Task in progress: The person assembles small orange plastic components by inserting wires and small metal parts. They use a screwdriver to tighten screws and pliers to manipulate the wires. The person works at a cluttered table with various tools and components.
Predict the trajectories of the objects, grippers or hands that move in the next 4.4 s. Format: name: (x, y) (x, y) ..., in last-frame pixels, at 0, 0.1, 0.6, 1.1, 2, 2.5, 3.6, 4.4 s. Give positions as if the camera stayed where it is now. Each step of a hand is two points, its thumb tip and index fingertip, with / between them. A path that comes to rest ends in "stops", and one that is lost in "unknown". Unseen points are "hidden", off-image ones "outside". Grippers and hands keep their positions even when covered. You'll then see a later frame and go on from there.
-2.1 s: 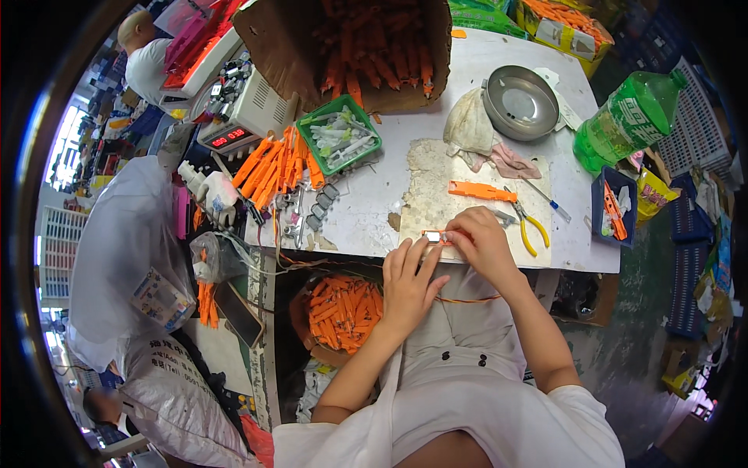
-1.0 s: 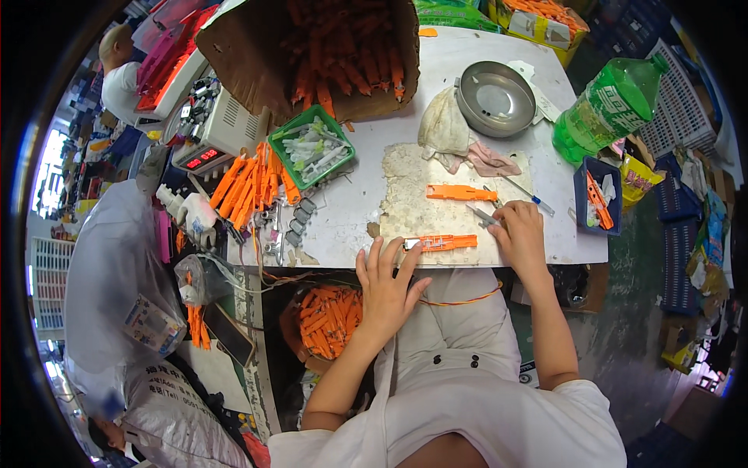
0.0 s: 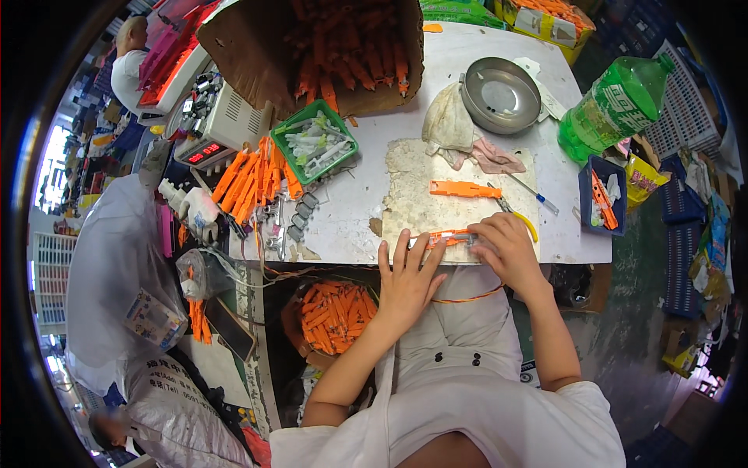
orange housing cover: (465, 190) (465, 190) (465, 190) (465, 190) (468, 215) (474, 220) (442, 237) (443, 236)
left hand: (442, 277)/(442, 243) (442, 278)/(443, 243) (442, 277)/(443, 239) (440, 275)/(441, 239) (398, 257)/(387, 229) (434, 254)/(433, 232) (421, 248)/(420, 233) (420, 244)/(419, 232)
right hand: (476, 251)/(476, 231) (474, 251)/(473, 232) (474, 240)/(471, 222) (472, 249)/(467, 229) (481, 232)/(481, 209) (486, 238)/(487, 215) (470, 238)/(480, 224) (439, 247)/(456, 222)

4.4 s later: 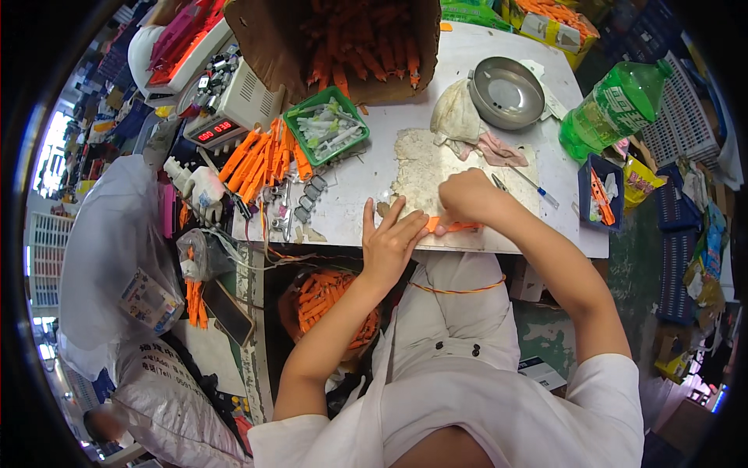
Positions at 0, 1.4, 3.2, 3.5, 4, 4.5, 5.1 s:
orange housing half with motor: (451, 228) (467, 262) (386, 229) (394, 257) (423, 219) (475, 222) (459, 209)
orange housing cover: (448, 223) (465, 259) (387, 223) (395, 253) (426, 216) (479, 221) (462, 206)
twisted red-yellow wire with plug: (451, 292) (451, 292) (451, 292) (451, 292) (453, 295) (471, 293) (454, 284)
left hand: (425, 231)/(424, 219) (456, 281)/(450, 258) (416, 242)/(391, 205) (404, 241)/(403, 226) (435, 227)/(437, 209) (489, 237)/(486, 214) (477, 222)/(468, 199)
right hand: (443, 234)/(460, 211) (508, 230)/(482, 233) unknown

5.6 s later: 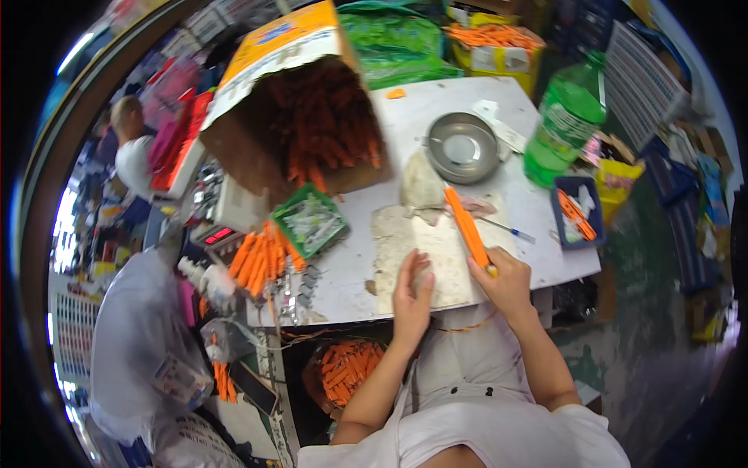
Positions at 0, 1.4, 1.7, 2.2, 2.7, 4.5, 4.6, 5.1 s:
orange housing half with motor: (466, 228) (430, 313) (436, 347) (433, 379) (439, 364) (447, 348) stops
orange housing cover: (469, 227) (431, 311) (437, 346) (434, 378) (441, 363) (443, 348) stops
blue-handled screwdriver: (507, 229) (507, 229) (507, 229) (507, 229) (510, 222) (483, 357) stops
twisted red-yellow wire with plug: (438, 329) (467, 352) stops
left hand: (431, 274)/(413, 249) (431, 325)/(436, 293) (440, 361)/(443, 326) (438, 393)/(441, 363) (441, 373)/(449, 348) (450, 361)/(449, 331) stops

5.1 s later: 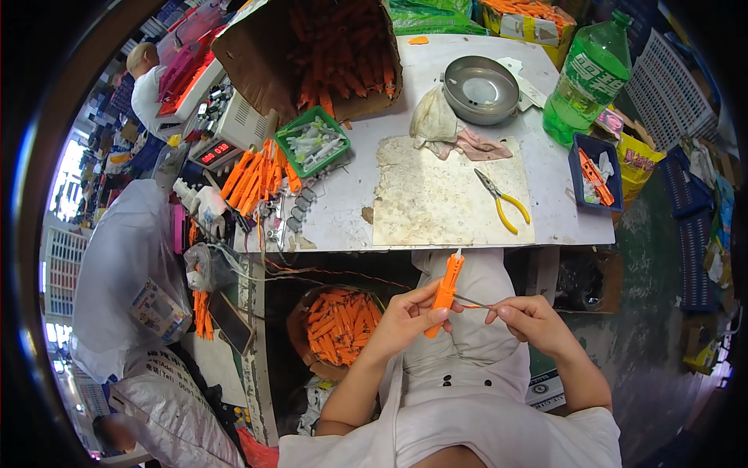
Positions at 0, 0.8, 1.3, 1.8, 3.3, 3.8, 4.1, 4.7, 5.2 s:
orange housing half with motor: (446, 296) (451, 305) (447, 292) (445, 290) (421, 285) (427, 285) (428, 286) (430, 295) (433, 292)
orange housing cover: (443, 295) (448, 302) (444, 290) (441, 289) (424, 282) (425, 281) (427, 283) (428, 292) (430, 290)
blue-handled screwdriver: (486, 307) (491, 314) (485, 317) (478, 322) (482, 284) (475, 290) (477, 292) (475, 302) (473, 304)
left hand: (449, 313)/(451, 275) (451, 324)/(457, 289) (441, 301)/(446, 273) (441, 300)/(449, 283) (420, 294)/(423, 262) (425, 297)/(428, 266) (425, 297)/(428, 269) (422, 303)/(425, 281) (427, 302)/(429, 278)
right hand: (499, 308)/(486, 324) (504, 313)/(491, 329) (495, 324)/(485, 326) (485, 326)/(478, 333) (471, 294)/(472, 274) (487, 305)/(481, 284) (491, 307)/(484, 286) (482, 312)/(475, 299) (484, 318)/(476, 298)

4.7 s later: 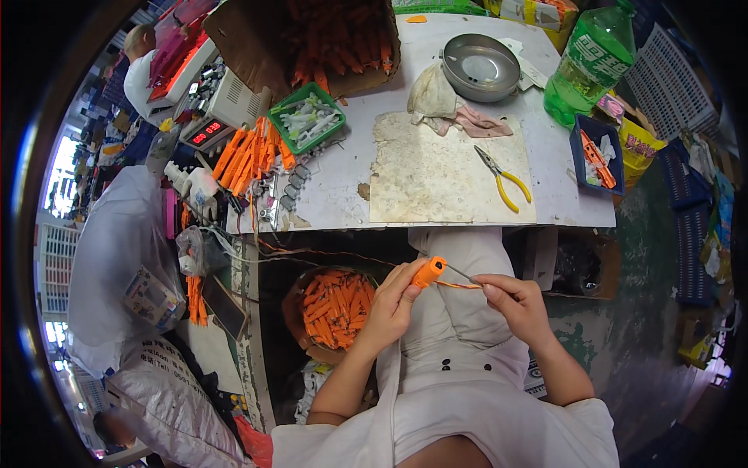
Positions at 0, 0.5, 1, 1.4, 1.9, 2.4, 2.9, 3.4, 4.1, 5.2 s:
orange housing half with motor: (429, 274) (432, 271) (424, 267) (432, 279) (441, 288) (428, 270) (441, 282) (435, 273) (441, 272) (430, 216)
orange housing cover: (427, 271) (429, 269) (422, 265) (430, 277) (439, 286) (424, 269) (438, 280) (431, 271) (437, 269) (431, 210)
blue-handled screwdriver: (476, 281) (475, 283) (481, 278) (471, 288) (478, 296) (475, 300) (476, 304) (476, 300) (482, 303) (540, 150)
left hand: (421, 283)/(423, 259) (426, 281)/(428, 256) (423, 278)/(424, 256) (436, 285)/(434, 256) (445, 296)/(439, 266) (431, 270)/(433, 254) (445, 286)/(445, 266) (441, 279)/(440, 258) (444, 281)/(446, 260) (426, 223)/(407, 193)
right hand: (483, 292)/(475, 279) (485, 298)/(477, 278) (489, 294)/(481, 279) (482, 296)/(474, 287) (488, 307)/(480, 296) (482, 308)/(473, 297) (483, 311)/(476, 302) (486, 308)/(478, 300) (485, 307)/(476, 302) (448, 231)/(446, 205)

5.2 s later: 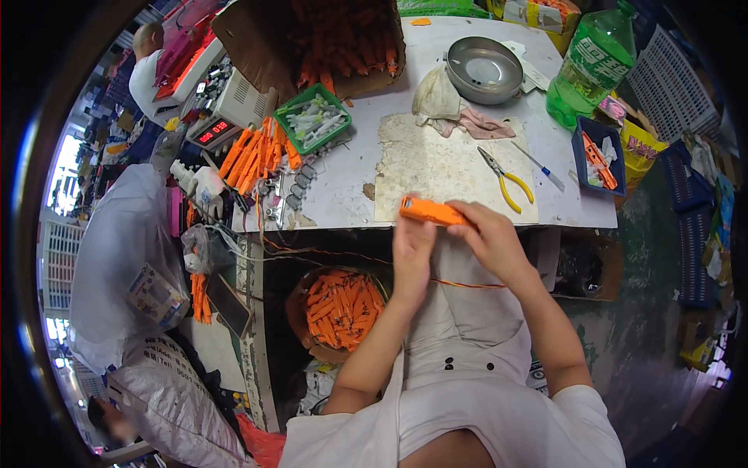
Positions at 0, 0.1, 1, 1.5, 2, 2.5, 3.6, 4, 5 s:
orange housing cover: (436, 209) (441, 199) (455, 172) stops
left hand: (430, 222)/(412, 193) (405, 204)/(371, 179) (409, 220)/(405, 195) (421, 213)/(420, 203) (425, 213)/(423, 202) (418, 207)/(420, 200) (421, 209)/(421, 202) (417, 207)/(418, 201) (427, 236)/(423, 230)
right hand: (452, 231)/(450, 204) (456, 216)/(453, 194) (441, 225)/(443, 201) (437, 222)/(440, 203) stops

